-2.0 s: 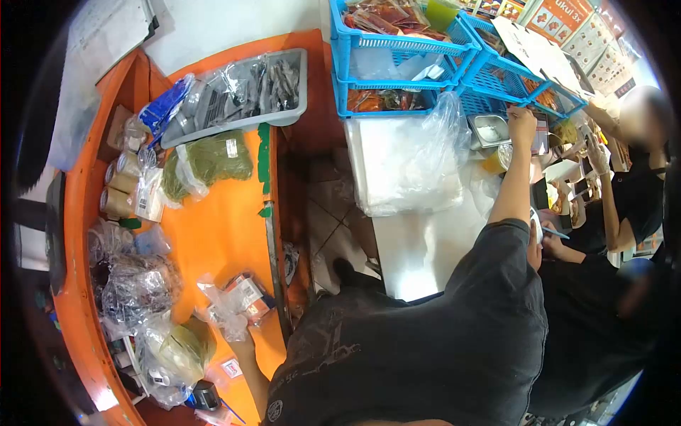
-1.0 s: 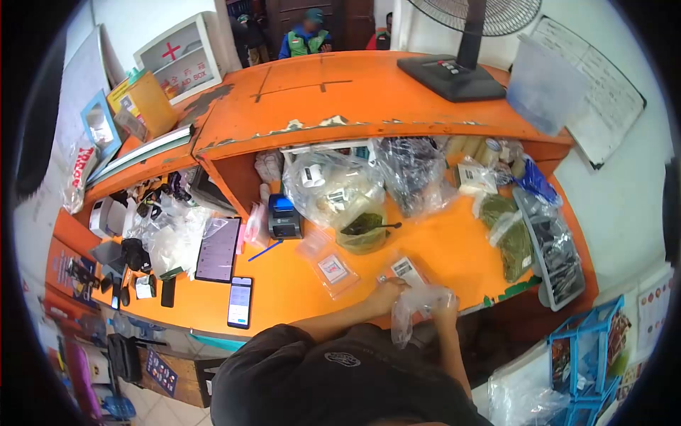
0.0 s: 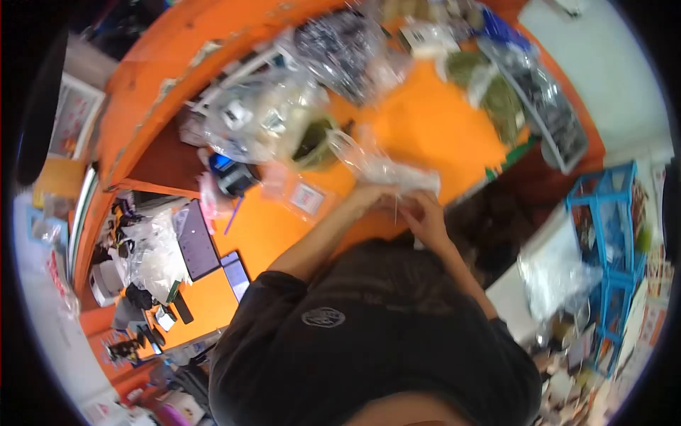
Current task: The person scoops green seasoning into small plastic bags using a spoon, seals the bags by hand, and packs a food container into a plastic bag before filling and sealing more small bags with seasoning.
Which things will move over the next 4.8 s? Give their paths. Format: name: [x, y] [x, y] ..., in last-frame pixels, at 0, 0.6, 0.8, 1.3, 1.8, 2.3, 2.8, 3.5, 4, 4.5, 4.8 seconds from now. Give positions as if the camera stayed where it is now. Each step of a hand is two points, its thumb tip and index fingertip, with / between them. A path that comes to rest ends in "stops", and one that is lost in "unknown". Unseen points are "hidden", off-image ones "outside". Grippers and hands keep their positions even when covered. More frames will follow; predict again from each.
orange food box in a clear plastic bag: [398, 185] [405, 186] [405, 185] [400, 187] [392, 194] [382, 185] [443, 147] [443, 142] [435, 135] [406, 185] [406, 177]
left hand: [398, 188]/[399, 188] [398, 188]/[401, 192] [398, 190]/[398, 191] [386, 208]/[389, 203] [373, 197]/[378, 194] [365, 201]/[372, 192] [401, 180]/[438, 163] [396, 177]/[402, 171] [385, 175]/[396, 166] [405, 212]/[409, 195] [412, 205]/[412, 189]
right hand: [406, 207]/[408, 195] [407, 195]/[405, 196] [406, 195]/[407, 200] [406, 197]/[408, 192] [418, 206]/[414, 192] [402, 195]/[398, 184] [468, 198]/[469, 186] [466, 192]/[466, 184] [460, 186]/[456, 174] [430, 202]/[428, 191] [417, 206]/[422, 194]

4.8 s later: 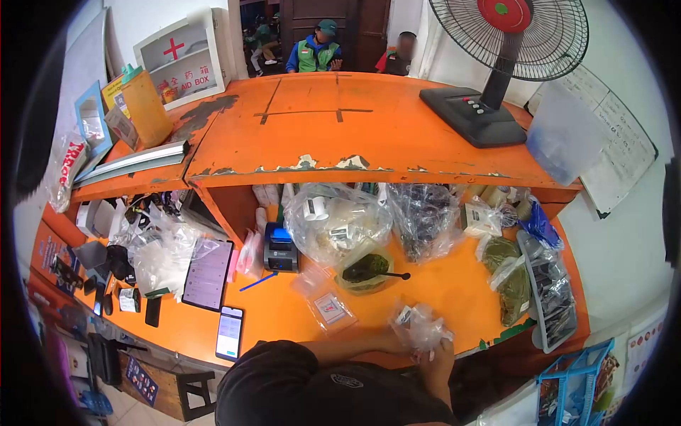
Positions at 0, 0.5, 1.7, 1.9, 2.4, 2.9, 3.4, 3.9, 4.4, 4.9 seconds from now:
orange food box in a clear plastic bag: [418, 328] [415, 333] [456, 294] [473, 234] [480, 214] stops
large empty clear plastic bag: outside outside outside outside outside outside outside [455, 335] [424, 332] [422, 332]
left hand: [416, 351]/[420, 339] [408, 350]/[416, 338] [418, 330]/[426, 312] [414, 326]/[420, 312] [407, 325]/[409, 312] [407, 347]/[413, 333] [407, 349]/[408, 338] [435, 334]/[437, 337] [403, 322]/[403, 316] [398, 316]/[392, 318]
right hand: [422, 353]/[430, 346] [425, 352]/[429, 344] [470, 295]/[477, 282] [494, 240]/[498, 228] [435, 318]/[443, 305] [413, 348]/[421, 338] outside [452, 367]/[463, 362] [451, 358]/[465, 356] [459, 351]/[467, 346]

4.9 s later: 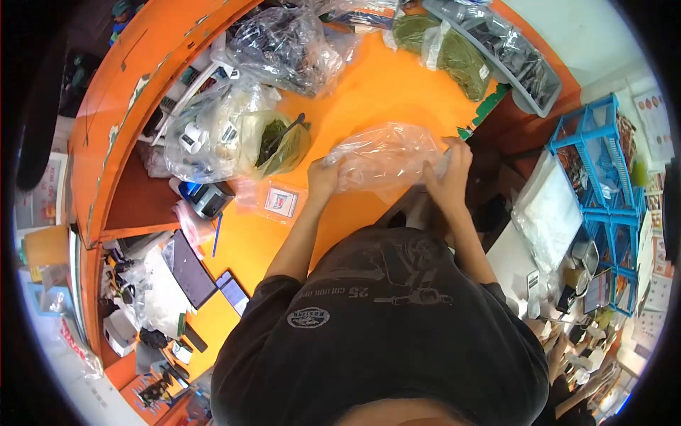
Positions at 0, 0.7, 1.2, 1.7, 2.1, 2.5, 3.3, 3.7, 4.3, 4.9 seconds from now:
large empty clear plastic bag: [385, 158] [404, 147] [377, 158] [361, 170] [370, 165] stops
small clear zip bag: hidden hidden hidden [244, 192] [237, 209] [244, 210] [272, 223] [263, 210] [274, 190] [241, 203]
left hand: [343, 159]/[341, 165] [394, 186]/[389, 158] [358, 174]/[361, 157] [245, 197]/[244, 196] [238, 216]/[236, 215] [242, 215]/[236, 220] [267, 229]/[266, 232] [281, 212]/[257, 199] [275, 205]/[259, 203] [254, 202]/[233, 191]
right hand: [432, 158]/[437, 147] [414, 180]/[419, 157] [370, 151]/[364, 120] [328, 155]/[321, 132] [264, 214]/[262, 203] [270, 206]/[271, 207] [275, 220]/[282, 224] [262, 202]/[262, 198] [276, 211]/[285, 212] [283, 137]/[285, 123]

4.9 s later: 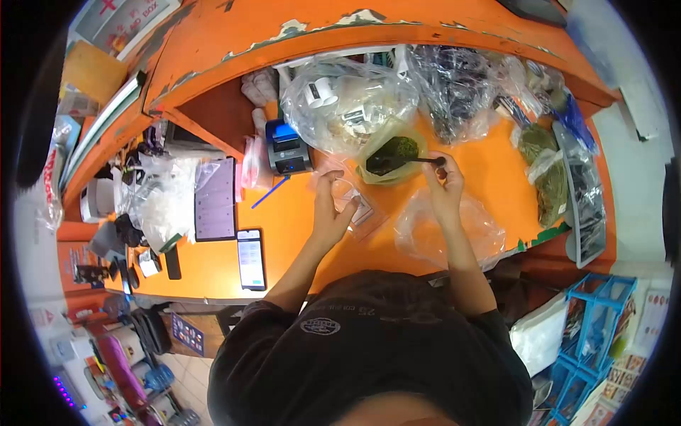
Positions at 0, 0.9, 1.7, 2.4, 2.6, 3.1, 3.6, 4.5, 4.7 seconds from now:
small clear zip bag: [343, 192] [364, 189] [379, 145] [401, 136] [396, 133] [374, 140] [406, 140] [403, 153] [399, 166]
long black spoon: [413, 160] [400, 151] [448, 139] [440, 146] [435, 149] [428, 143] hidden hidden hidden
left hand: [355, 199]/[343, 175] [376, 200]/[364, 171] [388, 162]/[385, 126] [409, 149]/[409, 124] [404, 147]/[403, 122] [386, 152]/[380, 124] [417, 162]/[403, 117] [401, 147]/[402, 144] [399, 157]/[397, 156]
right hand: [421, 167]/[430, 155] [396, 149]/[391, 150] [474, 128]/[461, 131] [455, 150]/[447, 142] [442, 167]/[432, 153] [435, 144]/[434, 136] [418, 148]/[417, 140] [414, 153]/[414, 147] [407, 165]/[411, 161]

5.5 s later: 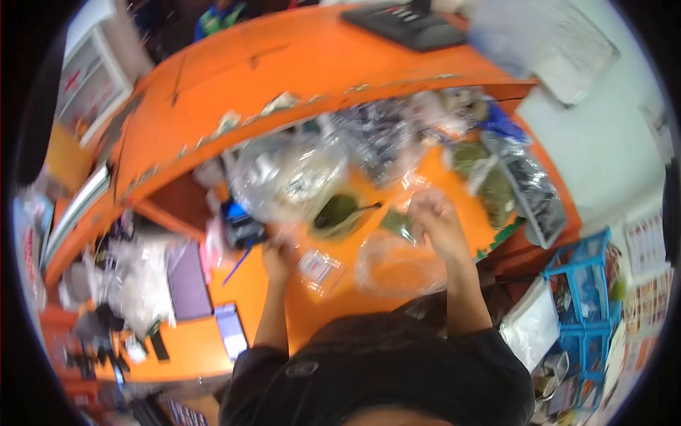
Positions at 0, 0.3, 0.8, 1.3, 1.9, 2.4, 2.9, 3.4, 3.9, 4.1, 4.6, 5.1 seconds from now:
small clear zip bag: [400, 218] [534, 5] hidden hidden hidden hidden hidden hidden hidden hidden hidden hidden
small clear zip bag: hidden [287, 240] [298, 243] [308, 249] [314, 249] [320, 259] [327, 251] [329, 263] [331, 261] [316, 258] [306, 255] [310, 248]
long black spoon: [356, 212] [356, 212] [356, 212] [356, 212] [356, 212] [356, 212] [356, 212] [356, 212] [356, 212] [356, 212] [340, 204] [336, 207]
left hand: [286, 242]/[286, 241] [284, 246]/[283, 247] [293, 236]/[297, 239] [301, 237]/[308, 241] [302, 239]/[304, 254] [309, 250]/[297, 265] [332, 257]/[326, 269] [341, 284]/[338, 250] [338, 266]/[322, 248] [326, 260]/[308, 244] [316, 260]/[302, 242] [321, 253]/[306, 231]
right hand: [417, 207]/[411, 189] [543, 18]/[539, 14] [332, 233]/[328, 206] [321, 249]/[315, 242] [331, 246]/[329, 244] [324, 264]/[325, 264] [329, 268]/[334, 267] [327, 267]/[333, 268] [332, 274]/[335, 270] [366, 233]/[375, 225] [337, 208]/[333, 203] [342, 216]/[331, 208]

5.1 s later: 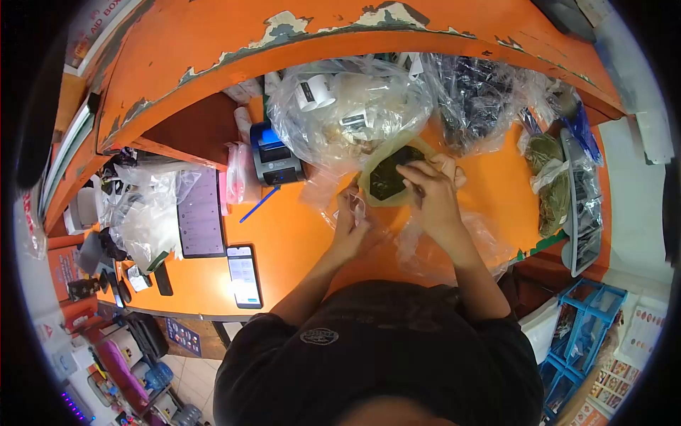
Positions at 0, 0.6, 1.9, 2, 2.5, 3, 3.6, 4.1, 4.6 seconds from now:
small clear zip bag: [358, 209] [360, 204] [394, 173] [402, 172] [424, 168] [412, 163] [406, 165] [402, 165] [421, 178]
long black spoon: [404, 170] [406, 174] [465, 167] [473, 166] [485, 154] [458, 201] [456, 206] [449, 169] hidden
left hand: [369, 219]/[356, 185] [373, 219]/[361, 184] [410, 195]/[401, 155] [412, 189]/[405, 154] [431, 190]/[429, 152] [421, 177]/[419, 147] [414, 179]/[411, 149] [415, 180]/[407, 151] [433, 189]/[425, 153]
right hand: [411, 187]/[400, 172] [399, 179]/[392, 172] [488, 162]/[478, 161] [499, 161]/[489, 161] [502, 149]/[490, 145] [459, 216]/[450, 205] [463, 216]/[456, 204] [452, 173]/[467, 146] [440, 191]/[439, 178]

